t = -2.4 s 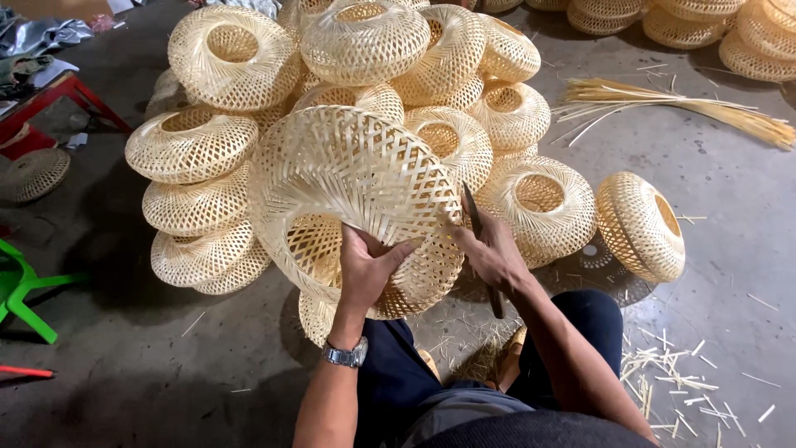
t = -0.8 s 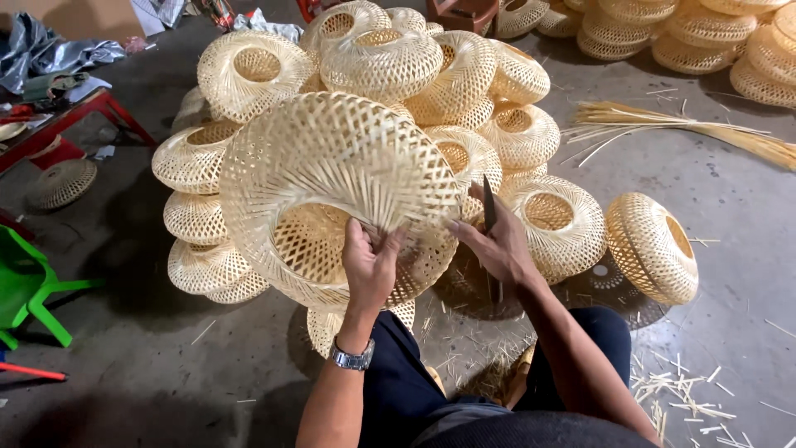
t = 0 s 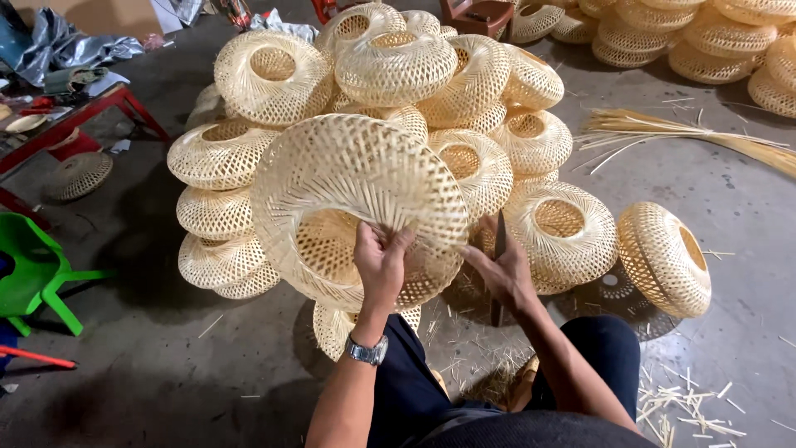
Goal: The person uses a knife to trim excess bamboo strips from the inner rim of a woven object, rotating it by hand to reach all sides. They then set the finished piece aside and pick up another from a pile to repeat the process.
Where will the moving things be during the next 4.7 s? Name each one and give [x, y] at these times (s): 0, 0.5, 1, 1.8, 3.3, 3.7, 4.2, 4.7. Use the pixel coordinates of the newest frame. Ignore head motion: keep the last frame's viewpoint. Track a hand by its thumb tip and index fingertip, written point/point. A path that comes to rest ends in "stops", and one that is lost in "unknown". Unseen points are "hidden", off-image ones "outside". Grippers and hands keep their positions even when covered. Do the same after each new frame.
woven bamboo lampshade: [359, 213] [349, 209] [336, 219] [354, 229] [382, 235] [385, 218] [384, 212] [364, 205]
long-handled knife: [499, 265] [499, 258] [505, 238] [534, 235] [499, 304] hidden hidden hidden
left hand: [407, 228]/[394, 235] [420, 243]/[404, 244] [415, 262]/[399, 258] [412, 291]/[394, 289] [383, 292]/[380, 261] [347, 221]/[351, 224] [354, 225]/[362, 231] [373, 232]/[369, 244]
right hand: [462, 250]/[487, 218] [459, 239]/[487, 203] [456, 214]/[463, 185] [460, 218]/[438, 184] [460, 291]/[477, 233] [473, 263]/[471, 230] [464, 263]/[473, 222] [472, 250]/[481, 203]

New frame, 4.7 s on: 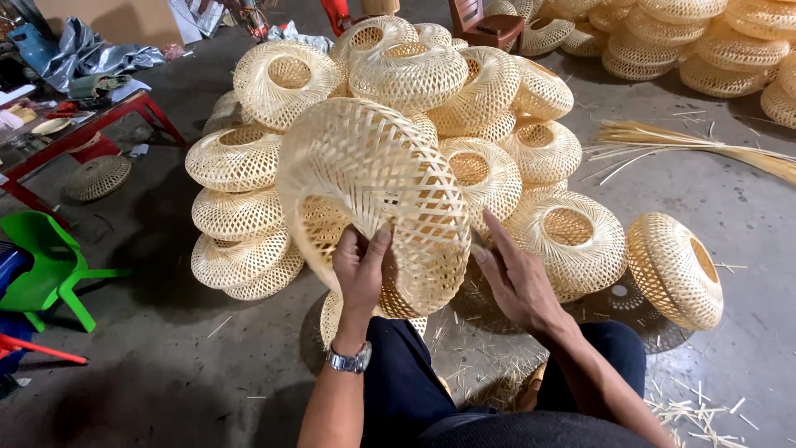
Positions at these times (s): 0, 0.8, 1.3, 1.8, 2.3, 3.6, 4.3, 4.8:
woven bamboo lampshade: [374, 208] [356, 184] [345, 193] [349, 203] [352, 215] [392, 227] [382, 209] [375, 199]
long-handled knife: hidden hidden [495, 279] [498, 285] [530, 284] [568, 261] [516, 338] [505, 288]
left hand: [383, 234]/[378, 246] [411, 244]/[398, 250] [413, 246]/[397, 258] [415, 253]/[402, 262] [401, 255]/[390, 269] [385, 182]/[386, 183] [389, 190]/[377, 205] [403, 207]/[387, 220]
right hand: [479, 253]/[489, 208] [502, 219]/[503, 184] [465, 238]/[479, 193] [468, 235]/[469, 199] [526, 223]/[532, 194] [486, 266]/[452, 245] [500, 266]/[488, 255] [474, 230]/[489, 210]

